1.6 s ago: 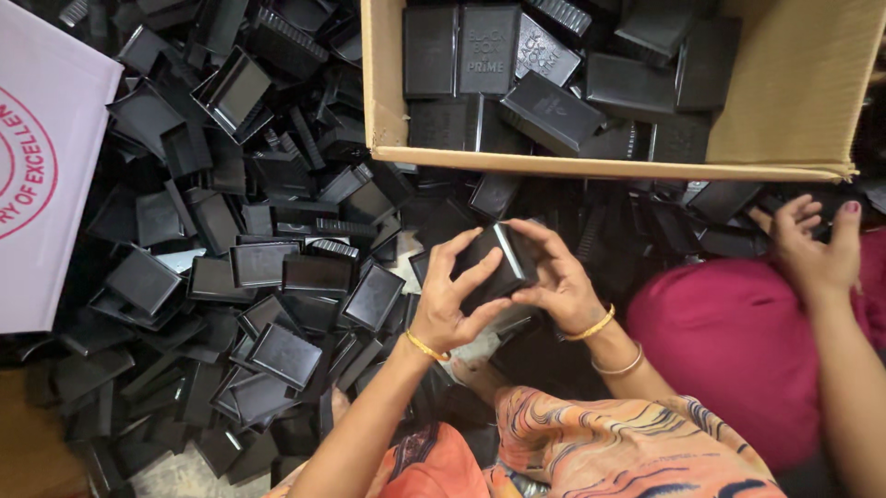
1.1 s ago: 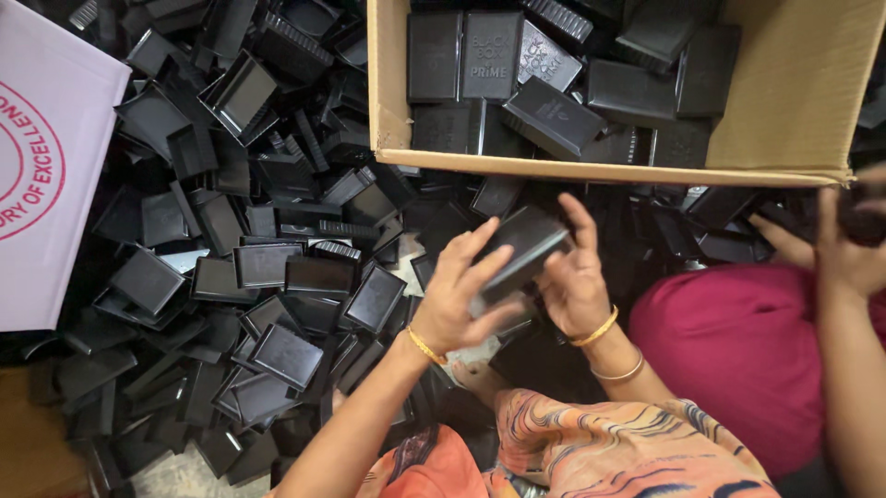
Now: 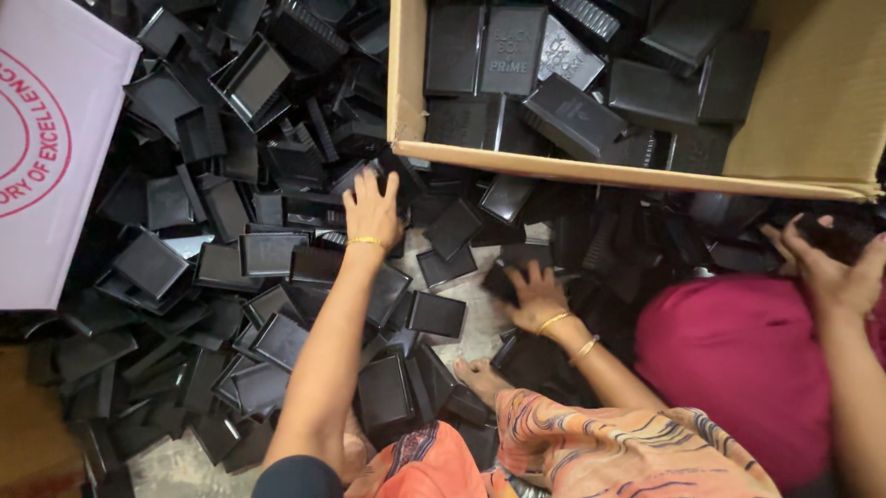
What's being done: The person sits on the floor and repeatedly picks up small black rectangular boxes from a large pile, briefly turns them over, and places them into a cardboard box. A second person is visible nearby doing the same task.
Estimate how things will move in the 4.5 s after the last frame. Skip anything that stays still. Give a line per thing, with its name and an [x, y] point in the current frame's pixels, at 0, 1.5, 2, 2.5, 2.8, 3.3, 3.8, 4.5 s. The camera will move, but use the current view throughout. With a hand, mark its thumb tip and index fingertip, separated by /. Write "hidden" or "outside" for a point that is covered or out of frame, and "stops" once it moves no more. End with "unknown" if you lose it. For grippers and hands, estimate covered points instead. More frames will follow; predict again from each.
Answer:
black plastic box: [521, 268] [590, 260] [512, 258] [530, 261] [568, 133] [472, 99] stops
black plastic box: hidden hidden hidden hidden hidden [549, 247] [535, 249] [485, 258]
left hand: [397, 213]/[389, 171] [498, 322]/[512, 259] [513, 296]/[482, 253] [499, 282]/[497, 245] [495, 177]/[517, 143] [485, 324]/[518, 305] [460, 255]/[429, 239] [439, 251]/[391, 222]
right hand: [502, 306]/[508, 269] [595, 262]/[628, 222] [555, 297]/[572, 233] [550, 277]/[557, 235] [552, 257]/[581, 213] [551, 301]/[547, 291] [538, 242]/[549, 245] [505, 284]/[488, 254]

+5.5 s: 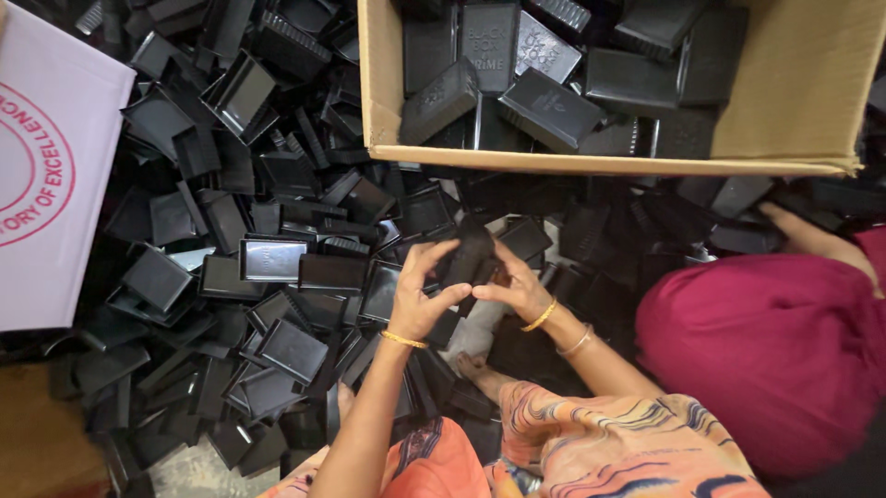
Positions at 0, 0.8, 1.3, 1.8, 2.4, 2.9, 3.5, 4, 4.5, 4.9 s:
black plastic box: [468, 259] [503, 243] [535, 113] [489, 44] [489, 44] [489, 44] [489, 44] hidden hidden hidden
black plastic box: hidden hidden hidden [515, 245] [499, 259] [503, 268] [515, 225] [472, 145] [425, 59] [425, 59]
black plastic box: hidden hidden hidden hidden hidden hidden hidden [527, 242] [537, 215] [555, 215]
left hand: [466, 291]/[452, 245] [476, 287]/[468, 240] [446, 193]/[449, 133] [439, 328]/[453, 299] [464, 273]/[442, 236] [513, 312]/[490, 245] [462, 252]/[473, 214] [498, 341]/[523, 298] [521, 368]/[543, 313] [465, 275]/[453, 246]
right hand: [478, 296]/[475, 234] [523, 254]/[511, 226] [550, 253]/[557, 214] [586, 241]/[577, 224] [534, 268]/[533, 240] [520, 283]/[519, 230] [527, 255]/[541, 215] [531, 271]/[538, 236] [543, 230]/[558, 204] [551, 236]/[585, 202]

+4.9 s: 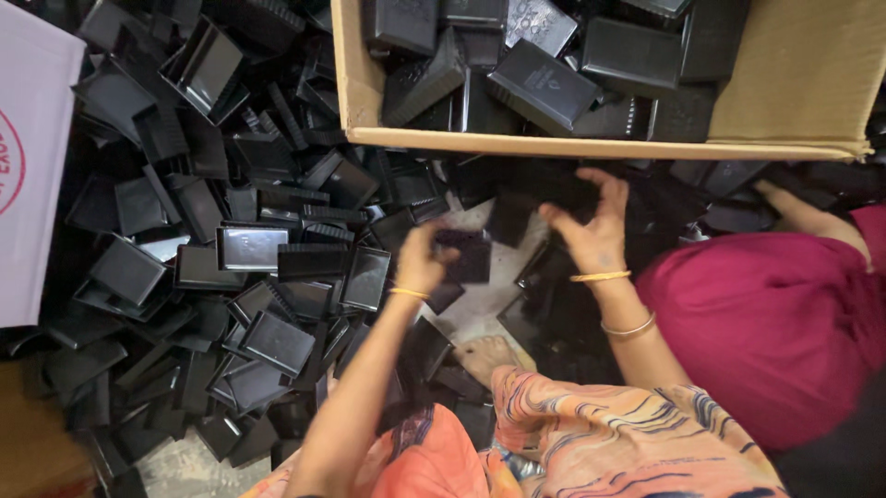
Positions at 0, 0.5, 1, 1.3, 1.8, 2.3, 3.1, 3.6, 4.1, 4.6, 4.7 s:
black plastic box: [548, 191] [527, 221] [483, 254] [487, 254] [488, 253] [424, 18] stops
black plastic box: hidden hidden hidden hidden hidden [477, 266] [568, 199] [578, 206] [494, 245] [505, 253] [507, 250]
left hand: [455, 255]/[443, 225] [422, 239]/[403, 210] [493, 283]/[472, 234] [504, 291]/[493, 242] [460, 272]/[462, 235] [448, 187]/[443, 163] [469, 295]/[479, 280] [480, 304]/[497, 262] [500, 288]/[470, 237] [510, 308]/[500, 249] [512, 309]/[506, 245]
right hand: [544, 213]/[580, 176] [518, 252]/[541, 191] [516, 287]/[508, 209] [510, 292]/[508, 209] [517, 253]/[519, 222] [484, 298]/[488, 265] [562, 227]/[598, 194] [566, 234]/[617, 186] [524, 288]/[545, 190] [535, 297]/[543, 201] [531, 290]/[547, 196]

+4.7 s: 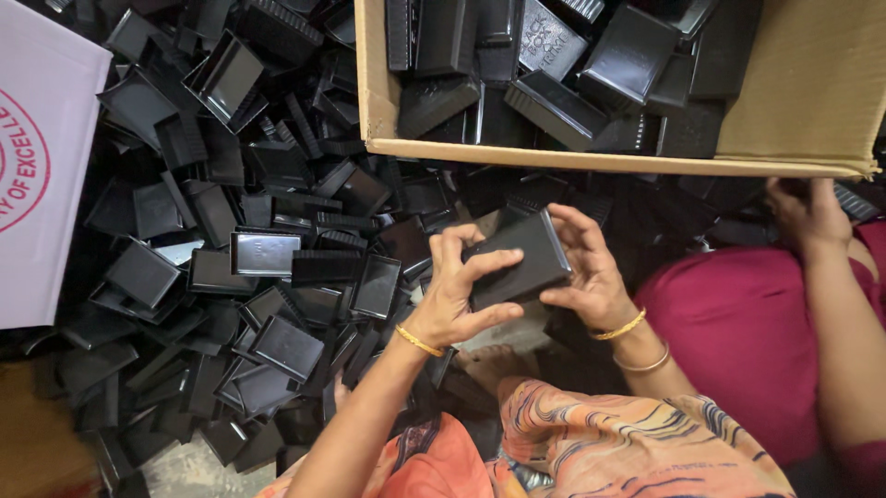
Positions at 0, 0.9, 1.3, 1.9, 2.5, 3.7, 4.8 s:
black plastic box: [515, 260] [506, 256] [522, 249] [490, 153] [447, 30] stops
black plastic box: hidden hidden hidden hidden hidden [625, 247] [525, 278]
left hand: [521, 318]/[515, 255] [500, 308]/[501, 256] [484, 301]/[498, 244] [522, 184]/[526, 170] [490, 285]/[510, 282] [534, 234]/[511, 218] [536, 327]/[518, 242]
right hand: [540, 300]/[556, 207] [543, 297]/[557, 198] [562, 262]/[562, 195] [574, 368]/[580, 324] [527, 348]/[546, 302] [659, 227]/[650, 190] [538, 321]/[561, 214]

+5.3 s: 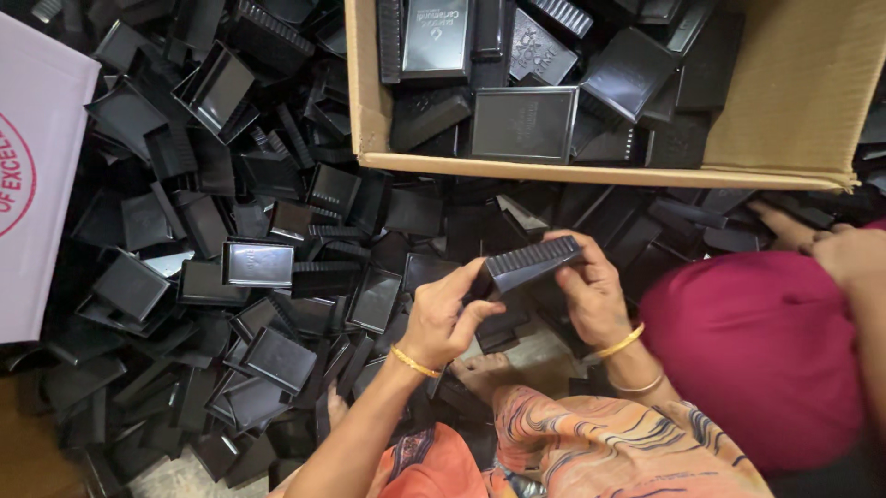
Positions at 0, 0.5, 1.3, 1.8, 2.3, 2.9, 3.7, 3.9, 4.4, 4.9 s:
black plastic box: [532, 263] [524, 274] [432, 51] stops
black plastic box: hidden hidden [511, 242] [518, 239] [516, 246] [514, 241] [488, 269] [506, 267] [566, 61] [542, 10]
left hand: [501, 302]/[492, 255] [505, 294]/[490, 275] [462, 242]/[470, 229] [463, 306]/[476, 288] [411, 256]/[420, 222] [433, 267]/[439, 228] [491, 308]/[492, 266] [489, 311]/[493, 258] [465, 170]/[463, 116] [454, 272]/[455, 263]
right hand: [554, 269]/[554, 235] [545, 282]/[547, 258] [482, 278]/[501, 262] [487, 265]/[520, 247] [504, 284]/[527, 235] [507, 271]/[522, 245] [512, 298]/[522, 239] [546, 258]/[537, 218] [511, 312]/[512, 278] [533, 308]/[534, 266]

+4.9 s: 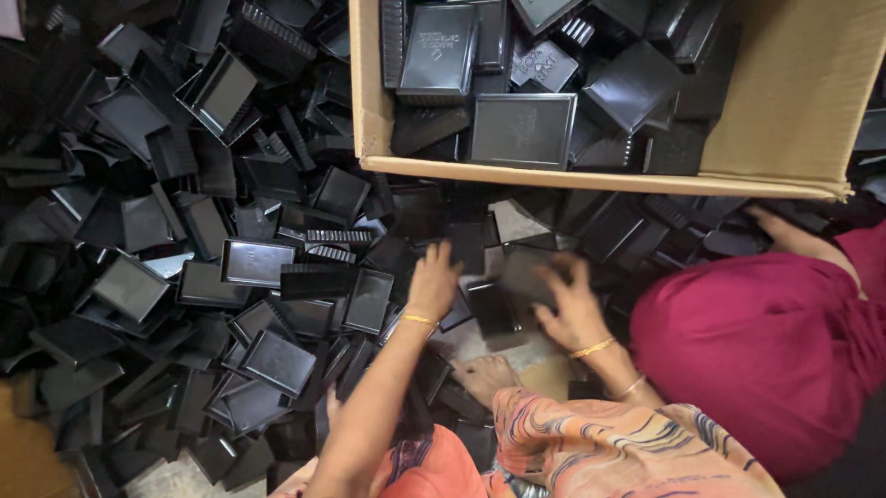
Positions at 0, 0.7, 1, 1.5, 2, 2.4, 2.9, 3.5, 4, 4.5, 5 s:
black plastic box: [530, 274] [504, 284] [508, 280] [529, 273] [539, 250] hidden hidden hidden hidden hidden hidden
black plastic box: hidden hidden hidden hidden hidden [489, 299] [526, 274] [500, 279] [526, 265] [512, 36] hidden
left hand: [456, 274]/[457, 264] [511, 299]/[492, 264] [519, 316]/[506, 270] [515, 323]/[507, 267] [502, 273]/[504, 226] [469, 230]/[484, 211] [426, 220]/[441, 188] [503, 322]/[508, 274] [493, 297]/[494, 250] [477, 136]/[480, 88] [463, 308]/[467, 286]
right hand: [536, 311]/[537, 269] [523, 311]/[525, 248] [529, 307]/[532, 246] [555, 277]/[557, 229] [525, 285]/[532, 259] [493, 332]/[502, 292] [521, 298]/[550, 250] [525, 317]/[531, 238] [555, 265]/[537, 233] [503, 254]/[503, 218] [511, 253]/[524, 235]

